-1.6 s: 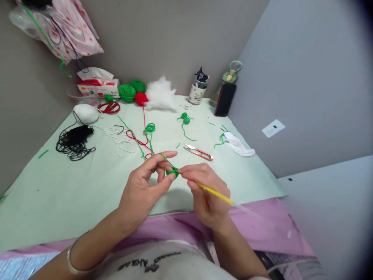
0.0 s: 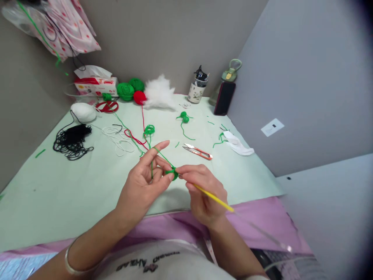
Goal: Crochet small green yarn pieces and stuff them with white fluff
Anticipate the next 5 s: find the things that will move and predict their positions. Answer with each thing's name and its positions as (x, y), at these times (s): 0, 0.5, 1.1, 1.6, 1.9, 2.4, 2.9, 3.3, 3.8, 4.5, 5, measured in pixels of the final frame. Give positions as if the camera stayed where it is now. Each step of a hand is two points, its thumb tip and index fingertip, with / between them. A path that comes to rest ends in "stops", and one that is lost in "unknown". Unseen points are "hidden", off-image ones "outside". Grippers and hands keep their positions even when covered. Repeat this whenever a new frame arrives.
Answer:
yellow-handled crochet hook: (214, 198) (220, 167) (220, 168) (212, 159) (216, 165) (200, 221) (216, 159) (219, 171) (206, 223) (215, 175) (218, 160)
left hand: (175, 170)/(167, 142) (177, 167)/(177, 148) (175, 164)/(180, 153) (177, 175)/(178, 155) (174, 175)/(177, 157) (174, 170)/(176, 152) (176, 175)/(178, 154) (174, 174)/(177, 155) (173, 173)/(176, 155) (182, 174)/(184, 153) (174, 172)/(185, 158)
right hand: (189, 182)/(179, 178) (203, 166)/(191, 168) (201, 165)/(193, 163) (199, 159)/(191, 165) (196, 167)/(188, 170) (179, 185)/(168, 185) (202, 159)/(193, 164) (195, 170)/(186, 173) (178, 187)/(170, 183) (190, 170)/(183, 170) (206, 158)/(200, 165)

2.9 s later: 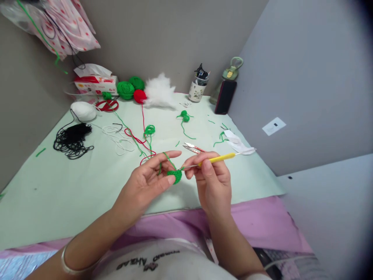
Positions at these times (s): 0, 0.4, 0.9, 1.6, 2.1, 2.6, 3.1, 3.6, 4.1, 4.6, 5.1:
yellow-handled crochet hook: (218, 159) (221, 171) (208, 223) (217, 174) (219, 159) (215, 173) (216, 164) (215, 194) (219, 166) (225, 172) (228, 173)
small green crochet piece: (175, 176) (173, 174) (173, 171) (178, 177) (171, 177) (183, 179) (179, 174) (173, 172) (179, 175) (175, 174) (175, 174)
left hand: (177, 174)/(179, 154) (175, 173)/(178, 154) (173, 172)/(177, 154) (183, 174)/(185, 152) (175, 172)/(186, 157) (185, 175)/(182, 140) (182, 173)/(178, 146) (178, 172)/(174, 146) (180, 170)/(179, 148) stops
right hand: (203, 158)/(194, 164) (197, 170)/(188, 172) (179, 187)/(171, 183) (192, 170)/(184, 169) (208, 158)/(201, 164) (193, 172)/(187, 168) (199, 162)/(193, 164) (186, 181)/(175, 177) (201, 164)/(191, 165) (201, 169)/(189, 169) (205, 169)/(196, 167)

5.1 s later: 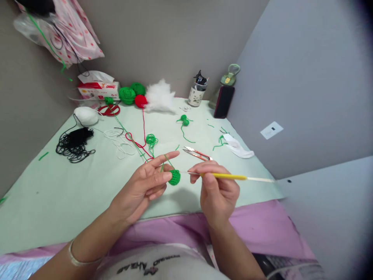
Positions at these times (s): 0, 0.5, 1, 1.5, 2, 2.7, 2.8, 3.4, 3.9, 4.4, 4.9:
yellow-handled crochet hook: (225, 177) (208, 197) (214, 163) (213, 165) (209, 193) (228, 182) (229, 173) (220, 169) (223, 174) (226, 181) (215, 167)
left hand: (178, 173)/(179, 153) (178, 171)/(184, 158) (178, 178)/(178, 156) (180, 180)/(179, 155) (173, 178)/(178, 159) (176, 174)/(181, 154) (178, 178)/(180, 153) (181, 180)/(181, 157) (178, 179)/(180, 158) (175, 172)/(179, 156) (179, 177)/(181, 154)
right hand: (203, 173)/(194, 171) (185, 178)/(176, 174) (199, 163)/(191, 167) (198, 165)/(188, 168) (184, 184)/(173, 185) (201, 176)/(190, 175) (205, 171)/(195, 174) (201, 168)/(189, 171) (201, 173)/(190, 176) (203, 176)/(191, 175) (199, 167)/(191, 169)

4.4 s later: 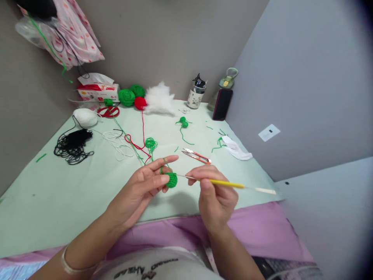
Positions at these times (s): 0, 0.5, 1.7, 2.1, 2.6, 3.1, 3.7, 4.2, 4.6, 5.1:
yellow-handled crochet hook: (224, 184) (213, 169) (216, 195) (219, 173) (213, 192) (210, 166) (212, 198) (217, 171) (213, 166) (212, 170)
small green crochet piece: (171, 180) (172, 183) (171, 177) (173, 180) (173, 180) (177, 182) (172, 177) (177, 181) (172, 185) (179, 182)
left hand: (174, 174)/(177, 158) (177, 179)/(180, 156) (176, 176)/(176, 159) (176, 173)/(179, 158) (177, 172)/(181, 164) (180, 180)/(182, 164) (175, 180)/(180, 163) (177, 172)/(181, 160) (177, 179)/(187, 164) (179, 179)/(183, 163)
right hand: (201, 178)/(189, 177) (197, 169)/(189, 171) (188, 186)/(179, 179) (201, 171)/(191, 172) (189, 181)/(182, 174) (197, 166)/(189, 170) (187, 185)/(176, 182) (199, 170)/(191, 171) (202, 164)/(194, 170) (197, 170)/(190, 170)

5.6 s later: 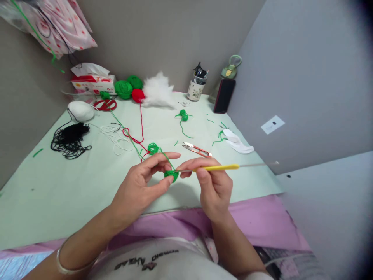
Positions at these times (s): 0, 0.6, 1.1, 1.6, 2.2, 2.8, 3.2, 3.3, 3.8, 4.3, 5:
yellow-handled crochet hook: (219, 168) (212, 167) (223, 168) (209, 159) (217, 167) (220, 188) (222, 167) (214, 167) (212, 164) (209, 159) (214, 163)
left hand: (175, 174)/(179, 157) (178, 170)/(181, 153) (176, 165)/(181, 156) (180, 176)/(180, 156) (172, 176)/(179, 158) (178, 172)/(181, 153) (176, 167)/(180, 153) (179, 169)/(183, 155) (179, 172)/(181, 152) (172, 175)/(184, 158) (177, 173)/(182, 156)
right hand: (197, 167)/(186, 168) (194, 164)/(184, 165) (203, 165)/(193, 164) (197, 159)/(189, 164) (196, 167)/(186, 170) (189, 178)/(180, 174) (203, 165)/(193, 165) (196, 165)/(188, 165) (195, 164)/(184, 163) (199, 159)/(189, 164) (199, 162)/(190, 164)

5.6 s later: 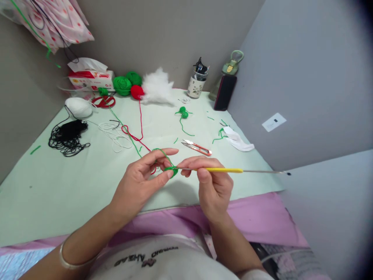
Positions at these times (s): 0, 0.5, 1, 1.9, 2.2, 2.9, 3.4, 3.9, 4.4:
yellow-handled crochet hook: (221, 170) (216, 191) (216, 159) (213, 164) (214, 158) (213, 206) (218, 172) (212, 162) (194, 207)
left hand: (175, 169)/(177, 153) (171, 167)/(173, 152) (178, 173)/(179, 153) (176, 172)/(176, 144) (175, 169)/(176, 146) (170, 168)/(167, 144) (177, 168)/(173, 147) (177, 168)/(172, 144) (176, 165)/(172, 147)
right hand: (199, 168)/(187, 168) (188, 179)/(176, 177) (203, 158)/(194, 163) (192, 165)/(184, 163) (198, 160)/(190, 162) (184, 181)/(174, 181) (192, 170)/(184, 174) (193, 163)/(187, 165) (175, 179)/(168, 175)

